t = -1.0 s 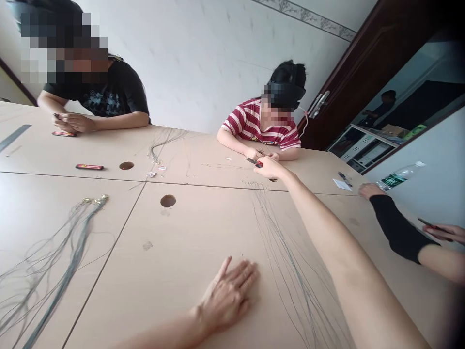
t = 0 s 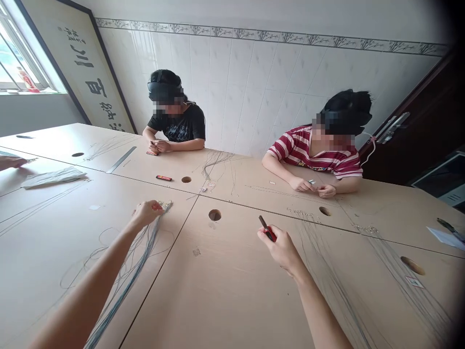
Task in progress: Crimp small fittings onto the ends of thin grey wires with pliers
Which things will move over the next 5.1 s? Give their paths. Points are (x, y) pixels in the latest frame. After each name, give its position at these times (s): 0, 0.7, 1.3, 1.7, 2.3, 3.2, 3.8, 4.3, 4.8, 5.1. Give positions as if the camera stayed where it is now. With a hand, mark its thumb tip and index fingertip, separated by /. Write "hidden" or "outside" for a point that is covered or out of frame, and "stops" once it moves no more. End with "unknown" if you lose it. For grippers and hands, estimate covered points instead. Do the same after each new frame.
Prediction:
red and black pliers: (267, 230) (220, 227) (203, 213) (206, 213) (201, 225) (276, 211) (317, 211) (286, 206) (278, 208) (279, 210)
thin grey wire with fitting: hidden hidden (143, 246) (148, 246) (160, 244) (214, 256) (237, 258) (270, 260) (265, 249) (262, 250)
left hand: (166, 210)/(160, 209) (165, 215)/(169, 214) (179, 215)/(180, 217) (187, 215)/(185, 220) (196, 214)/(195, 219) unknown
right hand: (259, 230)/(260, 237) (215, 232)/(216, 235) (198, 216)/(201, 216) (199, 214)/(201, 216) (196, 211)/(197, 217) (273, 195)/(275, 202) (317, 195)/(314, 203) (276, 199)/(274, 208) (262, 203)/(261, 215) (262, 205)/(260, 215)

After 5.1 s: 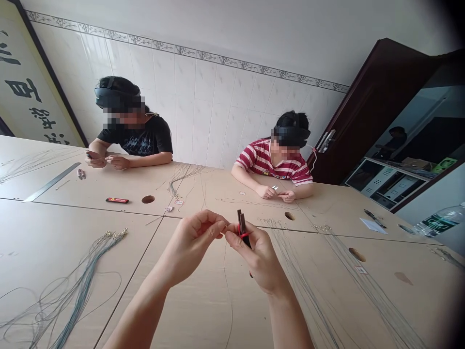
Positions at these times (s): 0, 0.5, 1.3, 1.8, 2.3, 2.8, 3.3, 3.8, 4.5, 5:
red and black pliers: (244, 234) (248, 235) (256, 237) (249, 240) (258, 236) (257, 236) (255, 240) (258, 240) stops
thin grey wire with fitting: (228, 288) (230, 291) (229, 296) (229, 299) (211, 298) (215, 299) (211, 301) (211, 300) (214, 302) (216, 300)
left hand: (226, 223)/(227, 231) (228, 222)/(231, 230) (226, 230)/(227, 241) (228, 229)/(233, 235) (240, 229)/(236, 239) (233, 228)/(226, 241) (227, 248)/(223, 258) (228, 230)/(226, 244) (233, 231)/(227, 243) (236, 239)/(233, 240)
right hand: (226, 231)/(226, 242) (229, 233)/(230, 241) (240, 234)/(240, 243) (231, 236)/(234, 247) (242, 225)/(240, 237) (242, 226)/(240, 238) (236, 233)/(241, 249) (238, 236)/(243, 250) stops

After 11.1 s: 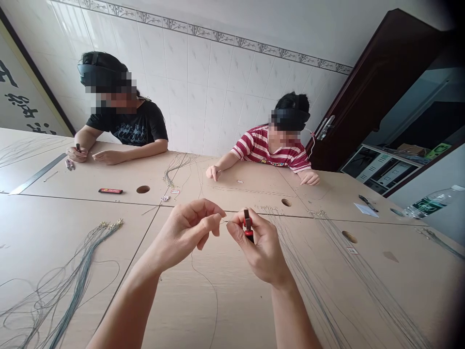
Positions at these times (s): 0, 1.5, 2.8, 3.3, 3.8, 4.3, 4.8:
left hand: (218, 216)/(223, 222) (224, 222)/(218, 229) (224, 223)/(219, 229) (221, 223)/(222, 223) (223, 224)/(220, 231) (223, 224)/(219, 232) (221, 220)/(225, 222)

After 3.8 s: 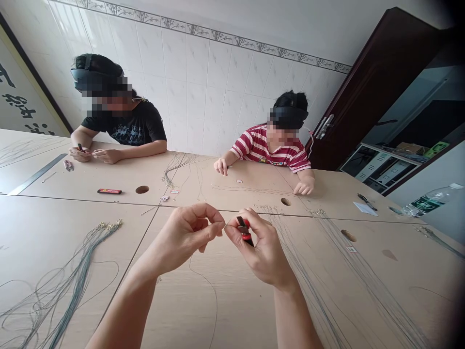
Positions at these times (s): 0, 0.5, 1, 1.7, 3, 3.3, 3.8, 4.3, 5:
red and black pliers: (245, 232) (245, 231) (246, 230) (247, 231) (251, 228) (252, 227) (252, 227) (262, 225) (260, 220)
thin grey wire with fitting: (208, 281) (208, 281) (208, 281) (208, 283) (209, 281) (209, 281) (220, 285) (220, 285) (228, 312)
left hand: (222, 223)/(219, 231) (222, 223)/(218, 232) (220, 219)/(224, 222) (223, 222)/(221, 230) (223, 222)/(226, 227) (223, 224)/(219, 232) (222, 216)/(223, 220) (238, 230)/(246, 224) (249, 256)/(230, 300)
right hand: (231, 230)/(231, 238) (230, 230)/(232, 238) (230, 227)/(239, 238) (230, 228)/(232, 237) (233, 225)/(241, 237) (234, 225)/(240, 237) (233, 225)/(241, 238) (244, 216)/(247, 227) (258, 200)/(258, 204)

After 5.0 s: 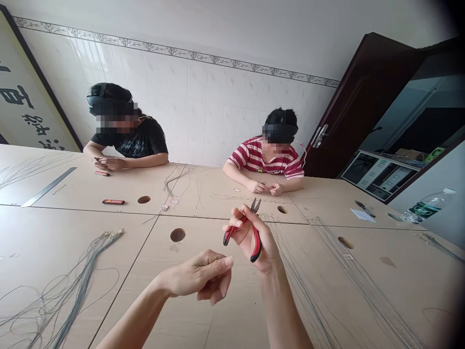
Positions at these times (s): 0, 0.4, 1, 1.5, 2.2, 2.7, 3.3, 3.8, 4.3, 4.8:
red and black pliers: (247, 225) (232, 231) (242, 233) (244, 228) (225, 239) (232, 233) (234, 230) (232, 228) stops
thin grey wire with fitting: (215, 306) (201, 236) (215, 219) (213, 269) (180, 302) (213, 223) stops
right hand: (245, 207)/(246, 211) (228, 213)/(232, 219) (230, 221)/(231, 232) (236, 214)/(240, 220) (215, 226)/(216, 234) (218, 226)/(217, 234) (219, 223)/(218, 230) (218, 223)/(218, 231) (217, 224)/(216, 227) (218, 224)/(218, 231)

